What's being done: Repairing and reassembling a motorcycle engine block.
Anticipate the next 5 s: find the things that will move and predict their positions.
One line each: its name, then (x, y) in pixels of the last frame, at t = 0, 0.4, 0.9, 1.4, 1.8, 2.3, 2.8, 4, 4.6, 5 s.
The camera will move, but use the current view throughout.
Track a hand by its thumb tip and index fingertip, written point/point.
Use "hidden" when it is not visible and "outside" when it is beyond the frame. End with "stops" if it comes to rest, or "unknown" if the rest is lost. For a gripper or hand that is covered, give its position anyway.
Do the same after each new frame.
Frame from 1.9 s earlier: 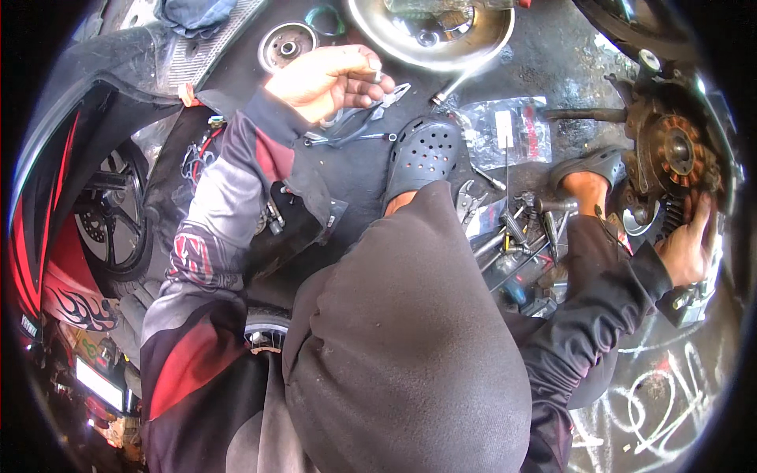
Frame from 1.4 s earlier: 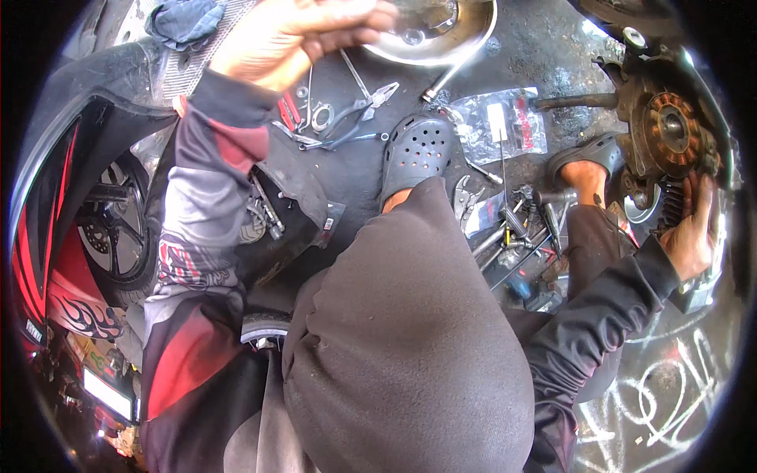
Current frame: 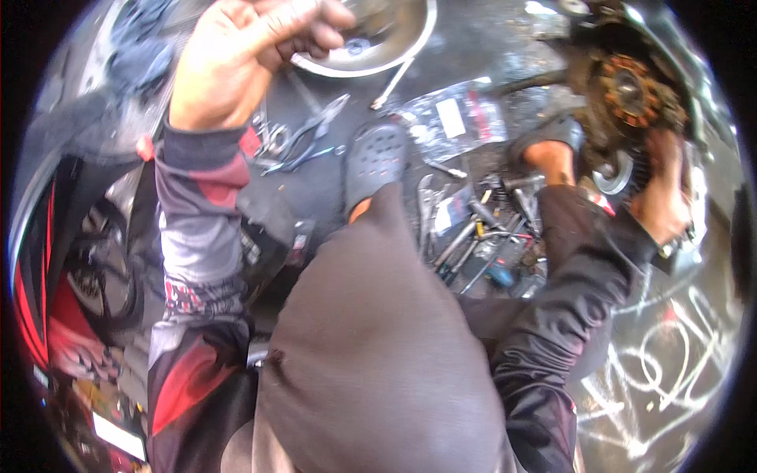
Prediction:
left hand: outside (641, 68)/(642, 61) (659, 93)/(660, 89) (655, 91)/(670, 87) (652, 85)/(671, 76) (643, 96)/(654, 84) (642, 89)/(653, 76) (641, 95)/(655, 88) (642, 88)/(653, 81) (643, 84)/(644, 73)
right hand: (667, 142)/(670, 130) (665, 130)/(664, 123) (657, 124)/(662, 120) (654, 130)/(664, 128) (658, 131)/(668, 129) (651, 131)/(662, 129) (645, 127)/(658, 125) (639, 129)/(655, 124) (644, 129)/(658, 127) (649, 121)/(660, 126)

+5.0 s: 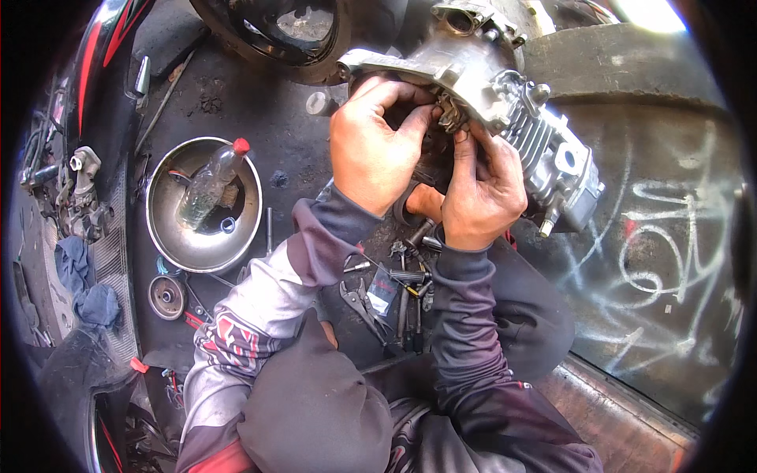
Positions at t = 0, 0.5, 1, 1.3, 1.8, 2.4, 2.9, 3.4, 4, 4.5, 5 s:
small pickup sensor with metal bracket: (450, 114) (447, 116) (453, 117) (452, 116) (446, 113) (480, 100) hidden hidden hidden hidden hidden
left hand: (428, 111)/(423, 98) (425, 112)/(419, 102) (426, 112)/(431, 97) (426, 115)/(425, 96) (424, 115)/(432, 95) (242, 253)/(235, 242) (210, 297)/(209, 292) (203, 289)/(197, 285) (202, 295)/(203, 289) (181, 336)/(186, 325) (138, 422)/(139, 406)
right hand: (461, 134)/(475, 126) (460, 136)/(475, 131) (464, 134)/(479, 129) (464, 134)/(477, 128) (466, 133)/(479, 126) (467, 123)/(494, 113) (521, 213)/(550, 192) (598, 309)/(611, 297) (577, 353)/(584, 336) (554, 276)/(552, 270) (504, 256)/(504, 251)

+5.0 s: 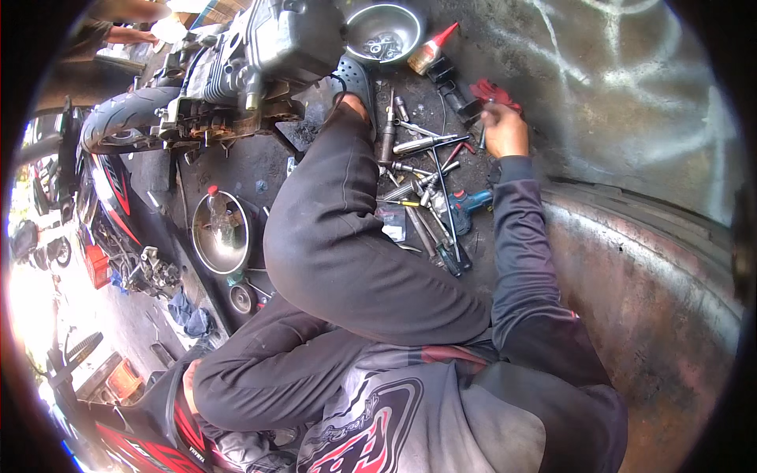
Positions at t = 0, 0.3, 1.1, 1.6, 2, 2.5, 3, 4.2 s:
long steel socket bit: (392, 106) (392, 106) (433, 93) (228, 208) (162, 273) (169, 259) (218, 211) (227, 182)
cylindrical manual impact driver: (387, 142) (387, 142) (413, 128) (252, 358) (240, 370) (452, 117) hidden hidden
left hand: (189, 362)/(192, 354) (165, 361)/(168, 355) (164, 333)/(167, 323) (110, 256)/(116, 243) (102, 281)/(107, 291) (134, 250)/(137, 252) (179, 192)/(184, 190) (190, 173)/(203, 165)
right hand: (484, 113)/(487, 108) (397, 135)/(409, 126) (411, 135)/(415, 123) (275, 343)/(247, 262) (260, 390)/(224, 355) (446, 130)/(460, 107) (379, 222)/(389, 156) (217, 211)/(225, 192)

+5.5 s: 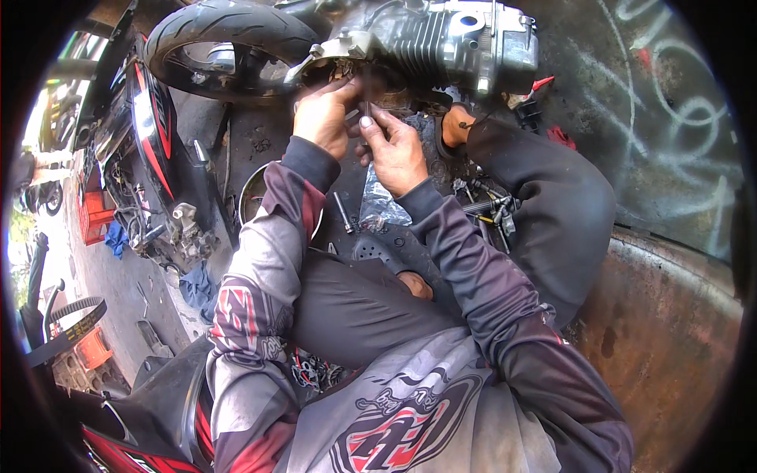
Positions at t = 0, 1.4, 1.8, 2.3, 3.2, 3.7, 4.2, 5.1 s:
long steel socket bit: (367, 104) (358, 117) (358, 117) (355, 113) (351, 111) (355, 115) (359, 110) (354, 114)
left hand: (355, 79)/(360, 78) (366, 81)/(369, 85) (369, 83)/(372, 89) (367, 81)/(369, 87) (369, 82)/(366, 83) (363, 80)/(366, 83) (368, 79)/(380, 86) (370, 79)/(370, 90)

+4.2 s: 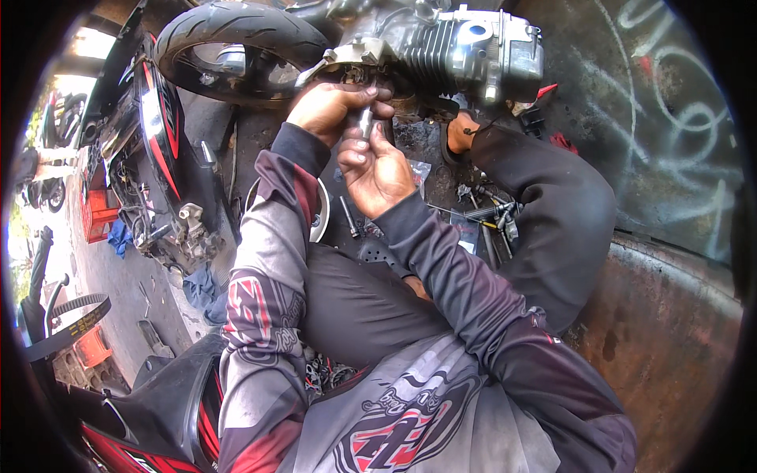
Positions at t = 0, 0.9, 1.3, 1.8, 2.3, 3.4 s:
long steel socket bit: (367, 117) (361, 120) (360, 120) (366, 112) (363, 120) (349, 104)
left hand: (376, 86)/(387, 94) (378, 87)/(378, 97) (376, 84)/(377, 92) (353, 87)/(357, 86) (343, 79)/(347, 76) (344, 80)/(345, 72)
right hand: (379, 122)/(359, 117) (372, 118)/(355, 117) (378, 121)/(354, 119) (376, 114)/(349, 113) (366, 127)/(356, 126) (361, 110)/(344, 107)

